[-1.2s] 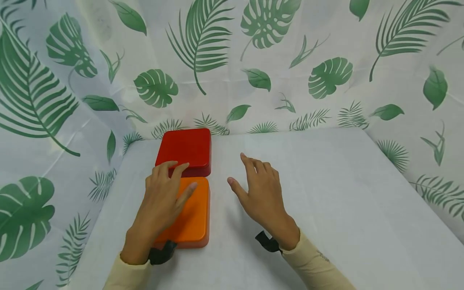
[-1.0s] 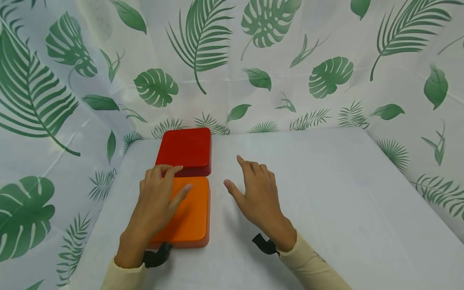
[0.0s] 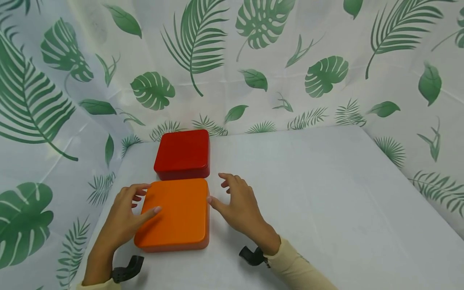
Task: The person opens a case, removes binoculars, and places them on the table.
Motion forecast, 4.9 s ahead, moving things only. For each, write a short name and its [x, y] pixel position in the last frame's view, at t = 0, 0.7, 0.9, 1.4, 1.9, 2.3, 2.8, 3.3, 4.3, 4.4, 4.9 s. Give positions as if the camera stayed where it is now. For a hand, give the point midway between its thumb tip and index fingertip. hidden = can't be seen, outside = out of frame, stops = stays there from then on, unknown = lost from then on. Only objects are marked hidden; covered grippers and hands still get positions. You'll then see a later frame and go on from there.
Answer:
left hand: [165, 196] [157, 201] [156, 203] [156, 205] [156, 207] [156, 208] [156, 208] [154, 208] [152, 210] [151, 210] [157, 207]
right hand: [221, 186] [213, 198] [211, 201] [210, 203] [210, 203] [211, 203] [211, 205] [210, 205] [210, 204] [210, 204] [218, 201]

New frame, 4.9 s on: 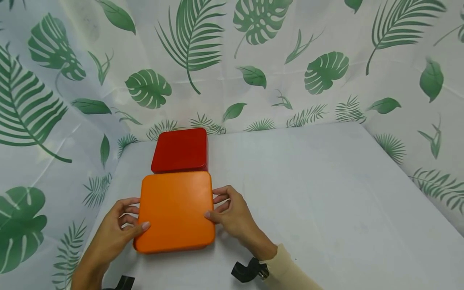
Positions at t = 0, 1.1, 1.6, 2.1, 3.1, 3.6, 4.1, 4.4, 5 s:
orange square lid: [175, 210] [209, 206] [224, 205] [240, 201] [262, 202] [261, 206] stops
left hand: [155, 208] [188, 204] [201, 203] [218, 199] [242, 202] [243, 204] stops
right hand: [216, 202] [248, 199] [262, 197] [277, 195] [298, 196] [295, 201] stops

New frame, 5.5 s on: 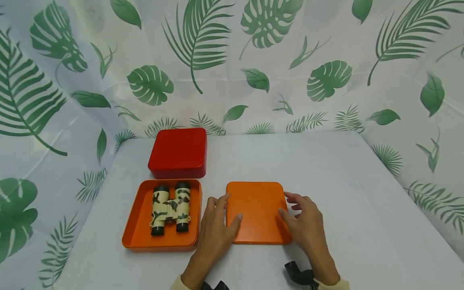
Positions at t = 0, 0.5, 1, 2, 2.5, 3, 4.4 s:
left hand: [244, 203] [243, 200] [219, 199] [179, 198] [172, 202] stops
right hand: [289, 200] [267, 196] [240, 198] [204, 202] [191, 203] [189, 202] [185, 201]

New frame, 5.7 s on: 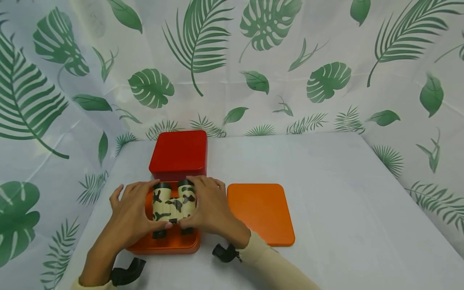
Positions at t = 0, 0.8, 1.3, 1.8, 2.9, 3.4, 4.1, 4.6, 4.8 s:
camouflage binoculars: [174, 208] [212, 206] [237, 206] [257, 208] [296, 210] [313, 211] [327, 210] stops
left hand: [174, 201] [211, 198] [237, 198] [258, 199] [297, 200] [312, 200] [327, 202] [330, 204] [330, 205]
right hand: [191, 198] [228, 198] [254, 198] [273, 201] [311, 202] [327, 204] [342, 203] stops

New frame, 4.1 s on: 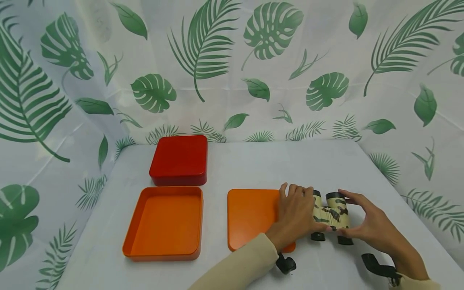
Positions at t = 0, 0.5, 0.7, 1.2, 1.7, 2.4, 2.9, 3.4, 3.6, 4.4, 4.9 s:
left hand: [327, 208] [330, 209] [330, 210] [331, 209] [326, 200] [288, 184] [257, 174] unknown
right hand: [342, 208] [344, 209] [344, 210] [343, 210] [337, 199] [311, 178] [289, 173] [270, 169] [264, 167] [238, 159] [227, 156]

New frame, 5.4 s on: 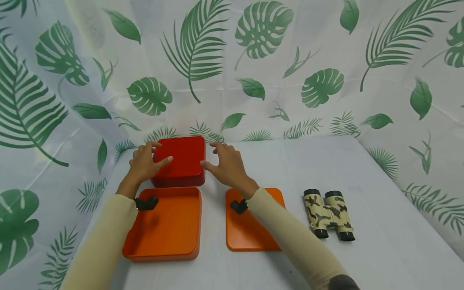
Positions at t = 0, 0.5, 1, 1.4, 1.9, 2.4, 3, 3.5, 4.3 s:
red square lid: [178, 156] [177, 157] [177, 157] [177, 156] [178, 156] [177, 156] [177, 155] [178, 151] [204, 147]
left hand: [174, 151] [166, 149] [165, 153] [165, 155] [165, 155] [165, 155] [164, 154] [165, 150] [191, 145]
right hand: [213, 153] [208, 151] [208, 152] [209, 153] [209, 154] [209, 153] [208, 152] [211, 149] [236, 146]

